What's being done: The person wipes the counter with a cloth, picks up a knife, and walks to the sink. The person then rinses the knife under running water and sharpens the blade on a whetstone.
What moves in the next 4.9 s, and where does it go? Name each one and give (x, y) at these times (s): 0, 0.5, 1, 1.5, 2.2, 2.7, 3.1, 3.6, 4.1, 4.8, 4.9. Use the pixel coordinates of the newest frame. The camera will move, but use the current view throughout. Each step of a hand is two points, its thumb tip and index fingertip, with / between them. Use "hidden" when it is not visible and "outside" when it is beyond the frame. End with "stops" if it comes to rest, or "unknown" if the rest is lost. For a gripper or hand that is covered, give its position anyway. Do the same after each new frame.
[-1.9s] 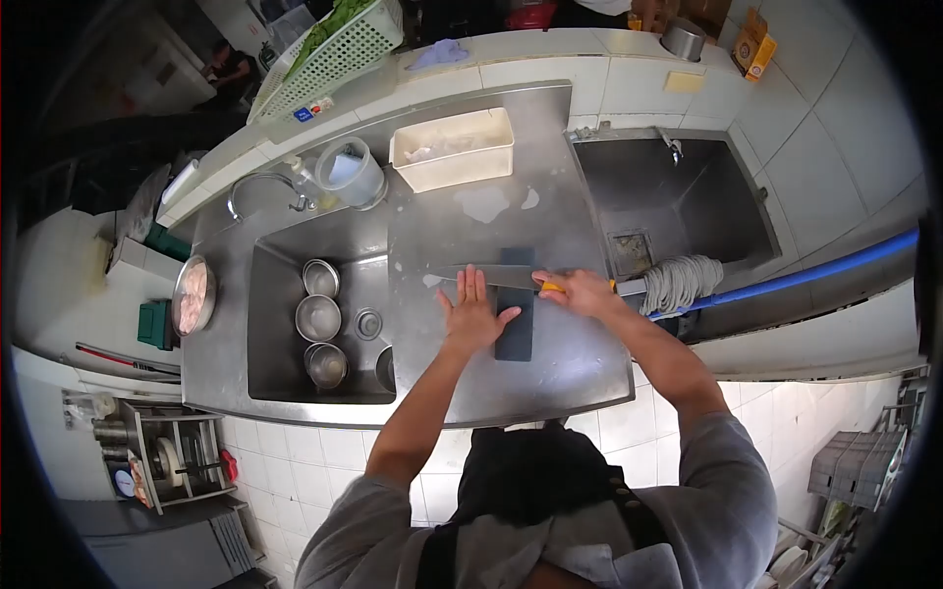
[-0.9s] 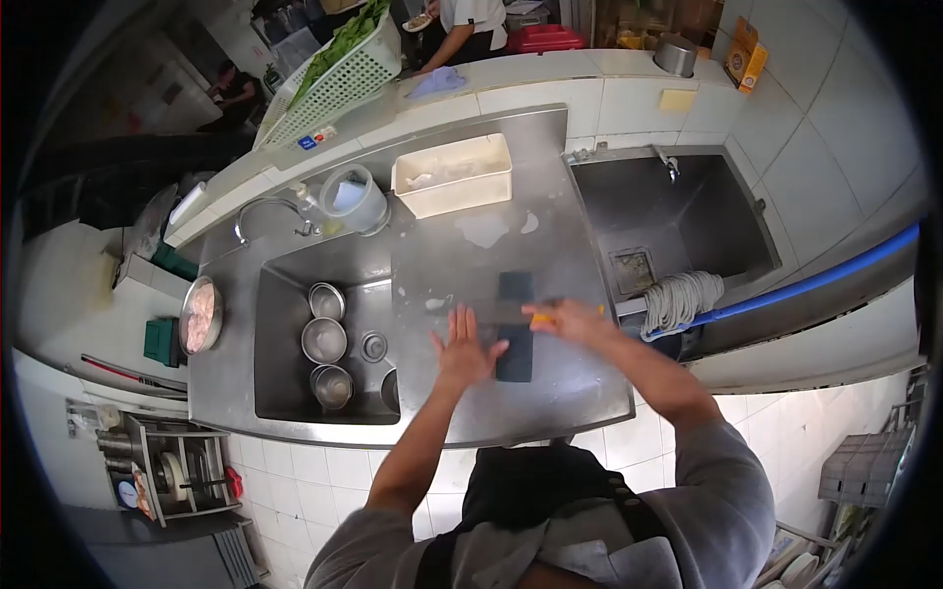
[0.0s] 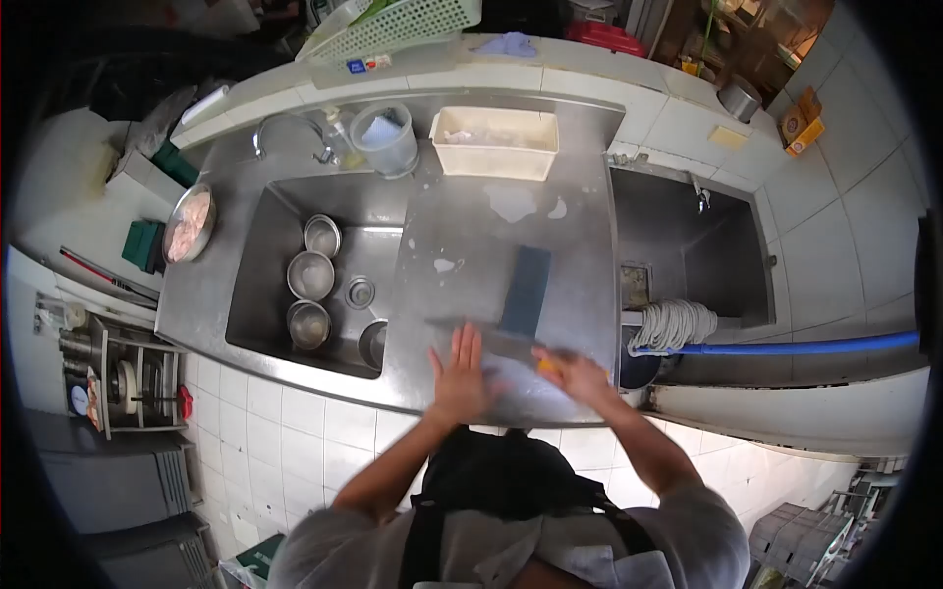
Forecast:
chef's knife with orange handle: (516, 348) (531, 342) (562, 287) (557, 348) (578, 339) (585, 350) (595, 331) (580, 349) (576, 344) (559, 342) (569, 303)
right hand: (543, 351)/(539, 326) (553, 358)/(549, 333) (574, 329)/(576, 305) (578, 362)/(580, 336) (592, 365)/(598, 340) (600, 376)/(604, 350) (601, 366)/(607, 336) (593, 373)/(594, 346) (588, 368)/(595, 352) (570, 364)/(571, 335) (576, 334)/(578, 307)

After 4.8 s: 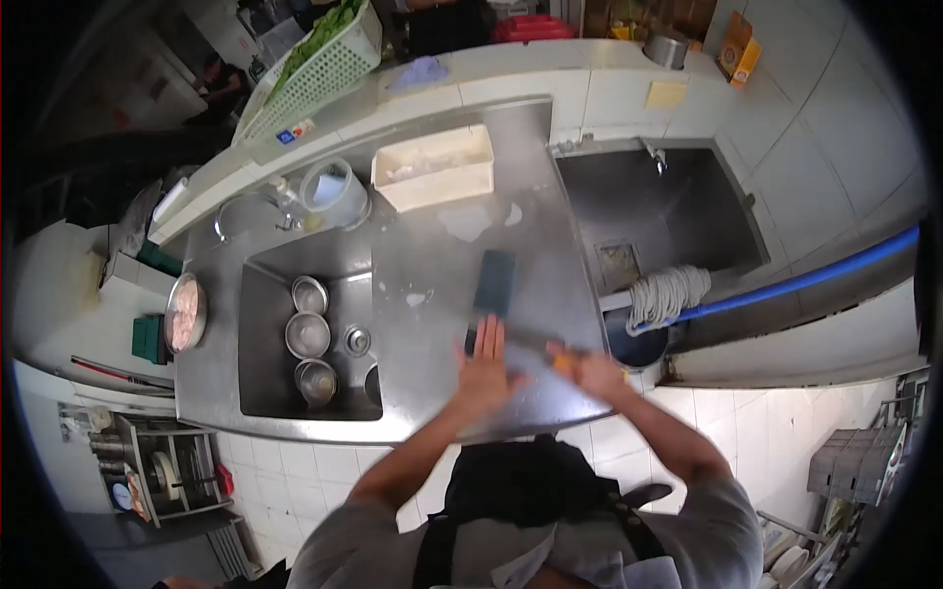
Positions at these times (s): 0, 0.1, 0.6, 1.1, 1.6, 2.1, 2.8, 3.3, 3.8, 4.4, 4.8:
chef's knife with orange handle: (539, 346) (539, 306) (506, 330) (492, 323) (489, 291) (483, 340) (498, 336) (486, 313) (493, 285) (505, 333) (513, 328)
left hand: (526, 368)/(495, 316) (527, 340)/(495, 288) (500, 353)/(460, 306) (483, 345)/(444, 305) (483, 324)/(445, 284) (478, 358)/(439, 319) (489, 357)/(451, 311) (475, 346)/(439, 303) (479, 325)/(445, 280) (492, 356)/(459, 306) (503, 350)/(470, 302)
right hand: (556, 365)/(551, 336) (554, 335)/(550, 307) (526, 337)/(520, 314) (509, 337)/(500, 317) (508, 310)/(498, 288) (503, 345)/(491, 324) (519, 343)/(510, 321) (500, 334)/(489, 310) (506, 312)/(500, 290) (522, 345)/(515, 321) (529, 355)/(524, 329)

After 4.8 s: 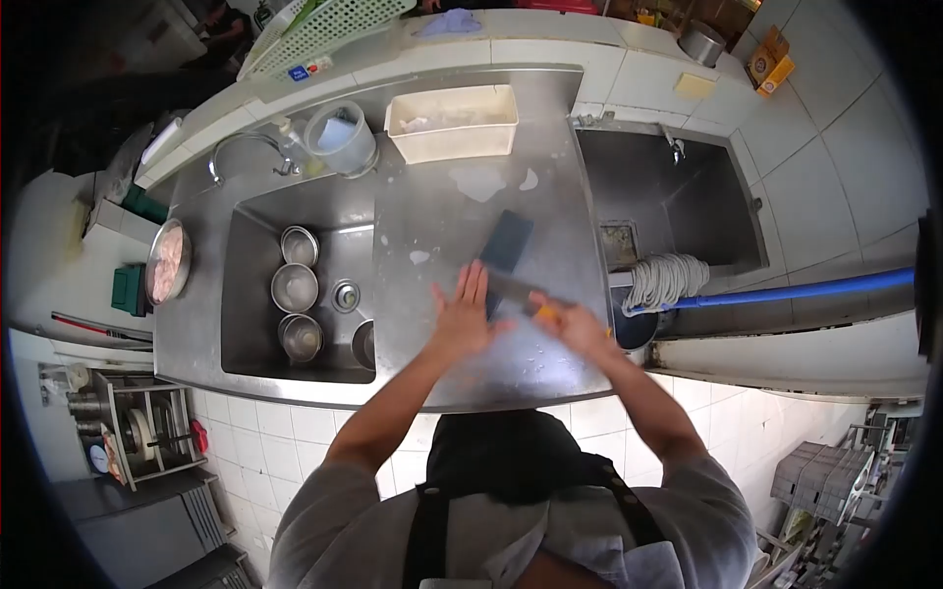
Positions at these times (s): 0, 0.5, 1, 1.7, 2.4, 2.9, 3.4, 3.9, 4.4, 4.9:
chef's knife with orange handle: (523, 296) (551, 270) (525, 341) (565, 317) (594, 313) (582, 331) (585, 299) (545, 346) (519, 272) (504, 322)
dark rectangular whetstone: (497, 264) (497, 264) (497, 264) (497, 264) (503, 284) stops
left hand: (511, 318)/(480, 265) (535, 303)/(513, 243) (518, 355)/(497, 296) (551, 338)/(545, 275) (527, 304)/(492, 271) (569, 351)/(554, 306) (566, 325)/(556, 276) (533, 358)/(516, 311) (513, 314)/(481, 268) (500, 338)/(464, 293)
right hand: (537, 325)/(533, 299) (558, 313)/(558, 287) (548, 354)/(548, 326) (575, 345)/(582, 316) (612, 341)/(617, 311) (600, 352)/(597, 324) (596, 332)/(601, 322) (569, 347)/(563, 322) (540, 303)/(530, 278) (524, 316)/(513, 294)

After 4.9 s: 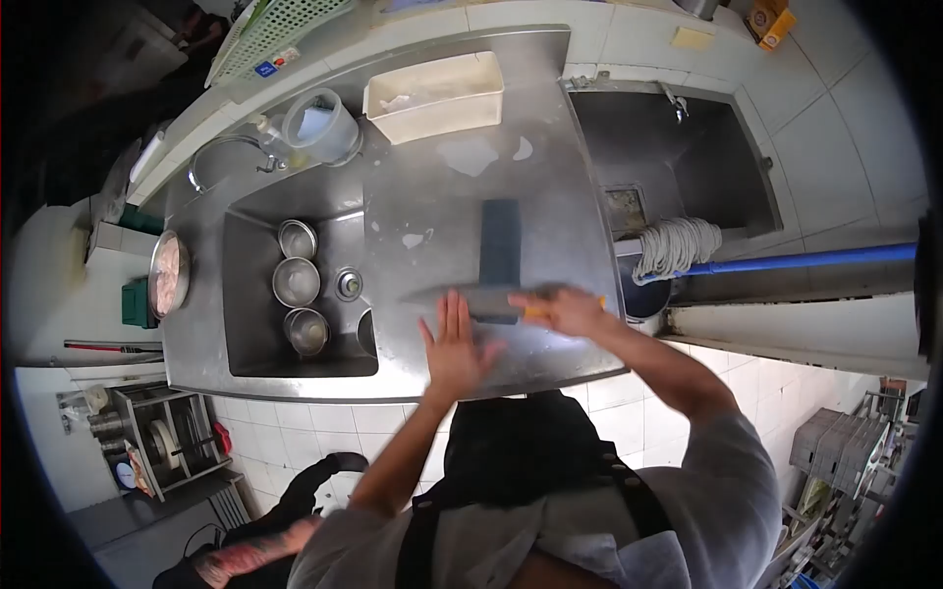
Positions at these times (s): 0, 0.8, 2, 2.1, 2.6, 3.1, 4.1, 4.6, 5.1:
chef's knife with orange handle: (504, 303) (530, 283) (579, 292) (578, 262) (591, 288) (593, 272) (548, 282) (509, 226) (489, 286)
left hand: (500, 321)/(458, 276) (484, 266)/(484, 261) (554, 238)/(533, 205) (557, 219)/(536, 186) (575, 237)/(553, 202) (571, 224)/(555, 191) (524, 230)/(502, 190) (481, 193)/(456, 160) (465, 221)/(443, 191)
right hand: (524, 295)/(512, 273) (563, 287)/(568, 274) (591, 287)/(616, 274) (591, 269)/(617, 263) (604, 283)/(632, 282) (605, 281)/(632, 283) (560, 289)/(584, 274) (516, 242)/(546, 238) (500, 280)/(529, 270)

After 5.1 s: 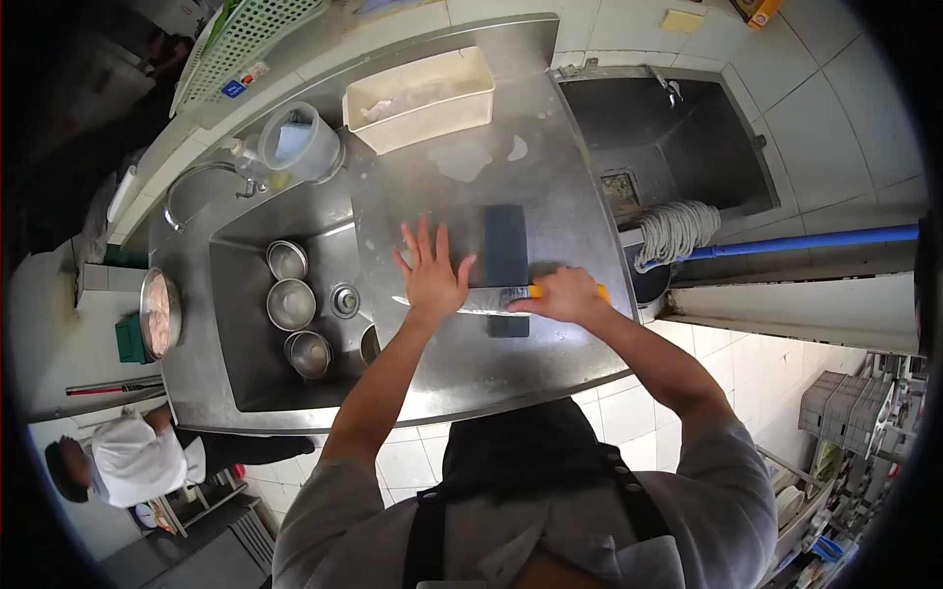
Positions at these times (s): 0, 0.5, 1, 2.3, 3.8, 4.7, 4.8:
chef's knife with orange handle: (501, 299) (499, 240) (503, 288) (508, 229) (502, 312) (501, 347) (500, 381)
left hand: (469, 234)/(442, 203) (468, 203)/(442, 175) (469, 227)/(444, 197) (495, 202)/(489, 201) (483, 278)/(473, 241) (480, 295)/(469, 260) (478, 317)/(466, 283)
right hand: (512, 293)/(539, 277) (509, 261)/(539, 245) (514, 286)/(543, 264) (518, 241)/(547, 221) (512, 333)/(539, 310) (515, 352)/(540, 326) (513, 377)/(537, 347)

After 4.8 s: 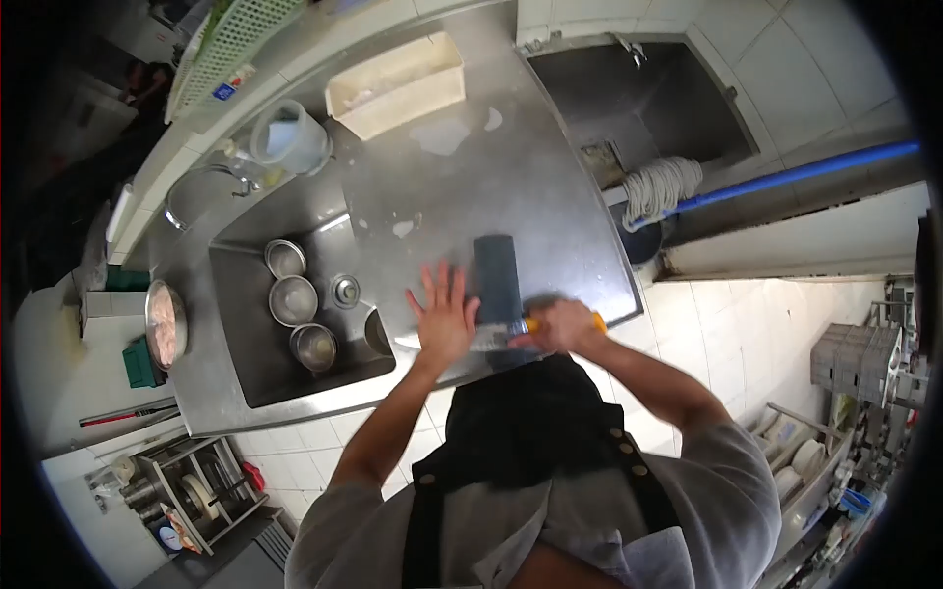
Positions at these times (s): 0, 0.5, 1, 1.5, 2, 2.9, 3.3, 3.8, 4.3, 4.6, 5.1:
chef's knife with orange handle: (500, 336) (496, 285) (505, 264) (524, 327) (535, 273) (568, 283) (591, 292) (599, 290) (598, 262) (597, 260) (598, 289)
left hand: (471, 275)/(456, 243) (469, 259)/(453, 227) (479, 222)/(456, 189) (502, 276)/(480, 242) (517, 240)/(493, 203) (557, 244)/(528, 205) (573, 252)/(543, 215) (580, 254)/(549, 217) (581, 228)/(550, 189) (580, 222)/(551, 184) (580, 241)/(554, 204)
right hand: (511, 328)/(532, 300) (512, 302)/(535, 279) (520, 282)/(541, 257) (539, 322)/(552, 291) (551, 284)/(567, 256) (589, 297)/(603, 269) (605, 301)/(620, 271) (612, 299)/(629, 272) (611, 279)/(632, 259) (610, 276)/(631, 257) (611, 295)/(628, 273)

